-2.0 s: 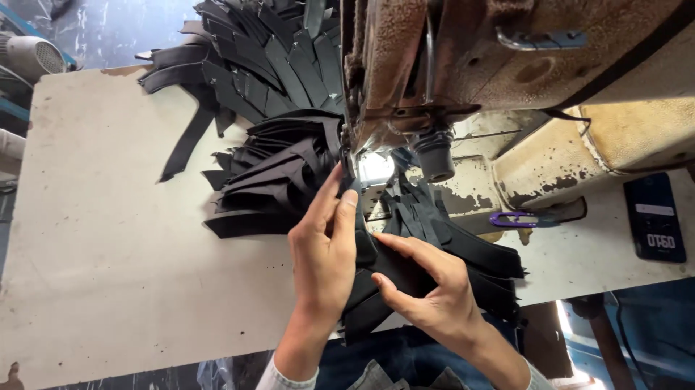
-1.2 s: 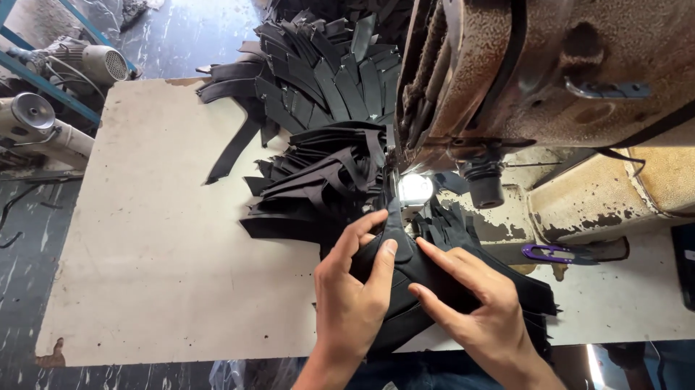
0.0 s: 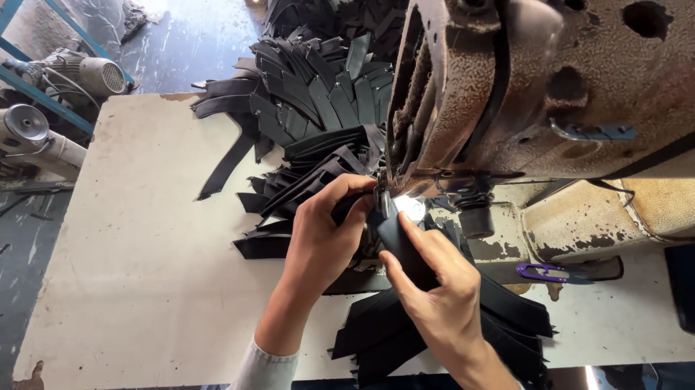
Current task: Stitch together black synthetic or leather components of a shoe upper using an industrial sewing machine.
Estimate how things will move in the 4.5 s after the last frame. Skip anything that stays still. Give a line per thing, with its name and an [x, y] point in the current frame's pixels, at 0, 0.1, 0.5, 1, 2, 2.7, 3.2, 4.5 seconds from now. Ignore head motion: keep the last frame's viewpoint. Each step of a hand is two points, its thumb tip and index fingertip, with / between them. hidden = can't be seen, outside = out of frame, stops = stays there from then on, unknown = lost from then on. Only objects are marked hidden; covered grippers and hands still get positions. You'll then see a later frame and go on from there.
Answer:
black Y-shaped shoe upper piece: [384, 219] [382, 219] [373, 236] [381, 234] [380, 217] [353, 225] [337, 224] hidden
black Y-shaped shoe upper piece: hidden hidden hidden hidden hidden [456, 315] [468, 314] [384, 293]
left hand: [363, 211]/[376, 188] [363, 208]/[373, 193] [360, 242]/[360, 221] [333, 202]/[331, 185] [369, 241]/[377, 217] [387, 257]/[369, 225] [437, 337]/[382, 269] [374, 256]/[364, 211]
right hand: [388, 262]/[400, 215] [390, 254]/[396, 206] [403, 247]/[408, 214] [404, 269]/[395, 229] [421, 225]/[404, 206] [450, 334]/[468, 283] [477, 346]/[485, 301] [395, 333]/[400, 275]

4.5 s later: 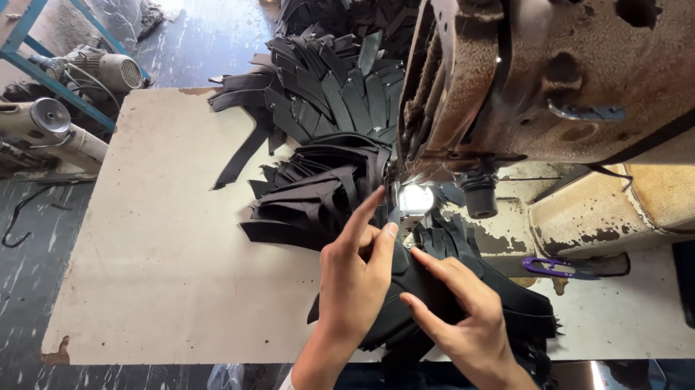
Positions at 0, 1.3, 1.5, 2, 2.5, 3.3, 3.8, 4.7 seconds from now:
black Y-shaped shoe upper piece: [397, 265] [396, 207] [395, 208] [384, 216] [391, 214] [388, 203] [370, 208] [367, 187]
left hand: [389, 231]/[381, 189] [374, 201]/[387, 187] [375, 213]/[384, 195] [353, 195]/[358, 168] [378, 200]/[385, 196] [377, 219]/[378, 198] [385, 240]/[390, 237] [408, 251]/[391, 212]
right hand: [407, 304]/[413, 250] [409, 226]/[412, 188] [416, 219]/[408, 188] [402, 254]/[397, 218] [408, 256]/[403, 213] [420, 211]/[409, 191] [418, 236]/[407, 208] [436, 256]/[404, 209]

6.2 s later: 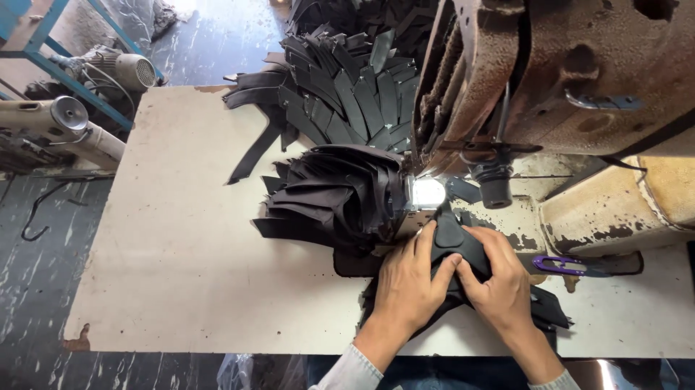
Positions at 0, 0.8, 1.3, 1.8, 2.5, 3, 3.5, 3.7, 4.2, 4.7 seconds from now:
black Y-shaped shoe upper piece: [448, 236] [455, 252] [457, 243] [468, 244] [418, 270] [416, 223] [410, 193] [410, 188] [410, 179] [408, 180]
left hand: [454, 257]/[428, 222] [459, 270]/[439, 241] [458, 263]/[437, 236] [457, 270]/[450, 229] [411, 223]/[407, 187] [406, 211]/[401, 172] [396, 188]/[399, 167] [394, 181]/[401, 162] [389, 169]/[401, 156] [393, 188]/[394, 173]
right hand: [458, 263]/[467, 231] [460, 268]/[468, 243] [463, 262]/[469, 237] [481, 272]/[494, 236] [418, 307]/[428, 261] [420, 266]/[430, 214] [408, 235]/[422, 188] [405, 229]/[422, 184] [413, 212]/[424, 174] [430, 197]/[435, 171]

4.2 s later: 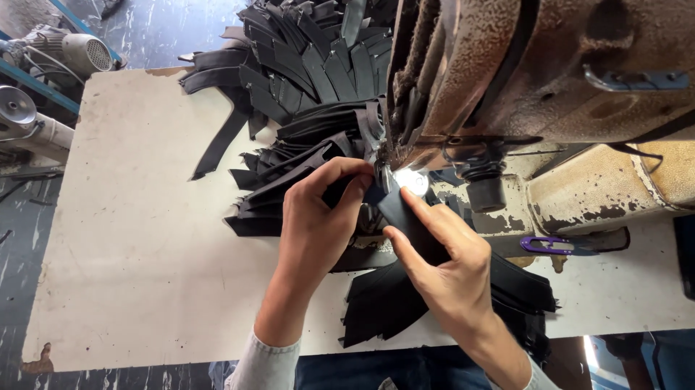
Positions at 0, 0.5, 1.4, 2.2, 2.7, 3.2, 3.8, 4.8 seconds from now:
black Y-shaped shoe upper piece: [386, 202] [382, 204] [375, 215] [356, 202] [346, 186] [333, 183] hidden hidden
black Y-shaped shoe upper piece: hidden hidden hidden hidden hidden [440, 281] [398, 309] [378, 239]
left hand: [360, 188]/[373, 172] [366, 211]/[366, 193] [359, 191]/[369, 184] [376, 228]/[360, 192] [399, 265]/[384, 235] [424, 283]/[395, 235] [389, 255]/[377, 206] [369, 242]/[368, 211]
right hand: [392, 236]/[401, 192] [410, 219]/[413, 190] [385, 258]/[394, 206] [411, 195]/[418, 184] [419, 245]/[389, 208] [447, 312]/[447, 261] [404, 344]/[410, 296] [398, 284]/[401, 232]

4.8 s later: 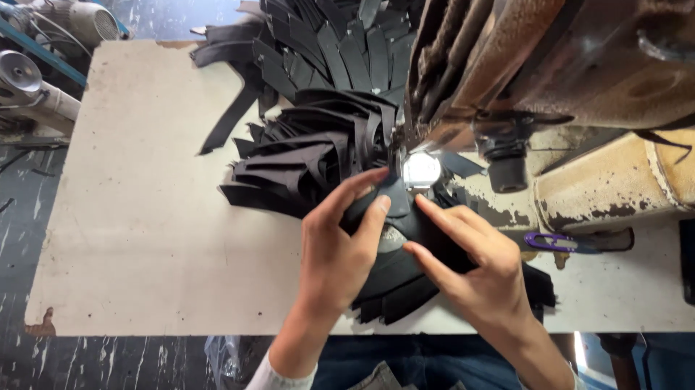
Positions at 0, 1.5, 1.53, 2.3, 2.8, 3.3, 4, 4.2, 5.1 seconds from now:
black Y-shaped shoe upper piece: [393, 204] [391, 168] [389, 171] [394, 178] [390, 164] [365, 171] [362, 151] [350, 159] hidden
black Y-shaped shoe upper piece: hidden hidden hidden hidden hidden [431, 248] [463, 257] [448, 276] [395, 255]
left hand: [384, 206]/[385, 174] [366, 170]/[378, 152] [365, 172]/[375, 156] [372, 158]/[380, 139] [364, 161]/[380, 150] [386, 195]/[375, 161] [421, 262]/[411, 225] [428, 270]/[424, 241] [388, 203]/[380, 162]
right hand: [411, 252]/[418, 198] [408, 193]/[411, 149] [411, 191]/[417, 149] [414, 225]/[408, 182] [416, 194]/[410, 153] [435, 180]/[441, 153] [462, 286]/[478, 242] [442, 304]/[461, 265] [406, 288]/[414, 236]

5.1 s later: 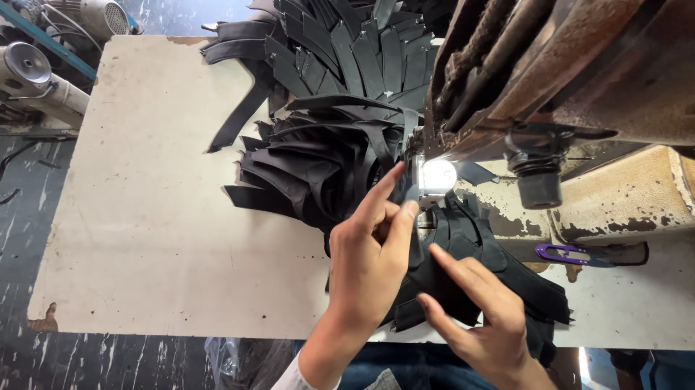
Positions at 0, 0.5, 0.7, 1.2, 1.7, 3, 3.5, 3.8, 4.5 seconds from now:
black Y-shaped shoe upper piece: [418, 265] [410, 208] [414, 195] [419, 175] [425, 173] [399, 168] [389, 156] [383, 154] [369, 145]
black Y-shaped shoe upper piece: hidden hidden hidden hidden hidden hidden [492, 254] [492, 254] [419, 289]
left hand: [410, 211]/[405, 168] [396, 208]/[403, 186] [395, 191]/[406, 166] [393, 168]/[409, 153] [410, 186]/[412, 162] [411, 198]/[404, 151] [414, 182]/[405, 139] [448, 265]/[422, 203] [410, 222]/[410, 174]
right hand: [422, 299]/[433, 246] [427, 264]/[438, 206] [420, 247]/[433, 191] [421, 224]/[434, 173] [448, 207]/[454, 179] [451, 179]/[468, 167] [487, 285]/[492, 229] [497, 280]/[497, 243] [410, 323]/[431, 273]

